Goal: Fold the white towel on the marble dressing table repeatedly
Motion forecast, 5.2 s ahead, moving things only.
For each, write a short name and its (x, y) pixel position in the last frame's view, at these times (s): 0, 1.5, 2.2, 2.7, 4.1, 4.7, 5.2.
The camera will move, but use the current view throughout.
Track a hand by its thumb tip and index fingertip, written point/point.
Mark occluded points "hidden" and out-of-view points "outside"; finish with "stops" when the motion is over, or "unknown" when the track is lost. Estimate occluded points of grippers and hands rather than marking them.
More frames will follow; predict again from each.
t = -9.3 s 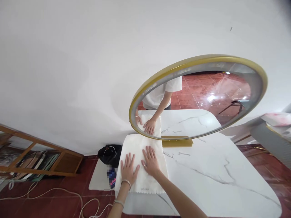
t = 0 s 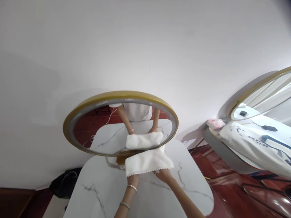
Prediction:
white towel: (149, 162) (182, 179) outside (180, 185) (172, 172) (180, 184) (175, 165)
right hand: (153, 171)/(154, 165) (220, 158)/(218, 155) (227, 181)/(225, 180) (185, 147)/(186, 150) (169, 154)/(170, 145) (184, 179)/(185, 165) (178, 159)/(178, 149)

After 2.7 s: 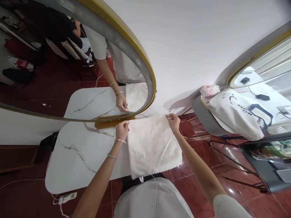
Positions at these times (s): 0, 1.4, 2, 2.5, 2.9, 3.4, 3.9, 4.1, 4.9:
white towel: (153, 145) (150, 135) (155, 144) (154, 130) (153, 143) (150, 139) (145, 145) (137, 146) (126, 149)
left hand: (129, 122)/(130, 122) (143, 121)/(141, 115) (152, 149)/(149, 136) (153, 135)/(151, 125) (149, 149)/(150, 139) (139, 144)/(140, 137) (134, 136)/(133, 128) (126, 137)/(125, 129) (124, 156)/(123, 146)
right hand: (167, 114)/(167, 116) (150, 120)/(153, 112) (160, 140)/(163, 129) (159, 125)/(161, 116) (157, 138)/(160, 129) (154, 145)/(157, 138) (149, 143)/(153, 134) (140, 136)/(143, 128) (129, 136)/(129, 127)

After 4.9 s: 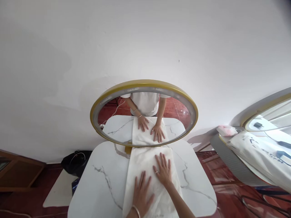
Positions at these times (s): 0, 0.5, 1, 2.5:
white towel: (152, 182) (135, 184) (139, 178) (110, 173)
left hand: (149, 190)/(150, 176) (133, 209)/(134, 192) (130, 163)/(130, 154) (105, 163)/(103, 153)
right hand: (154, 165)/(155, 155) (141, 171)/(140, 161) (142, 173)/(143, 163) (113, 157)/(119, 147)

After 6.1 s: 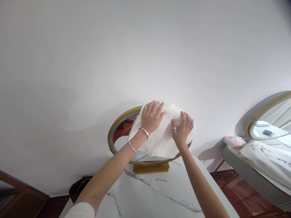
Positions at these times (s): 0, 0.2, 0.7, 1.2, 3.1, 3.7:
white towel: (160, 130) (163, 131) (150, 129) (158, 132) (153, 129) (148, 161)
left hand: (164, 113)/(164, 104) (170, 113)/(169, 105) (119, 122)/(118, 116) (152, 113)/(156, 106) (136, 125)/(133, 117) (136, 162)/(135, 156)
right hand: (174, 121)/(181, 112) (178, 122)/(185, 114) (127, 122)/(123, 113) (154, 122)/(154, 112) (153, 123)/(153, 119) (152, 163)/(152, 158)

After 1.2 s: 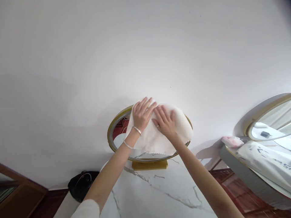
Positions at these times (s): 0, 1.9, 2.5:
white towel: (158, 129) (153, 126) (146, 158)
left hand: (153, 110)/(157, 103) (136, 122)/(133, 113) (134, 159)/(134, 153)
right hand: (154, 120)/(155, 109) (154, 120)/(153, 116) (150, 160)/(150, 155)

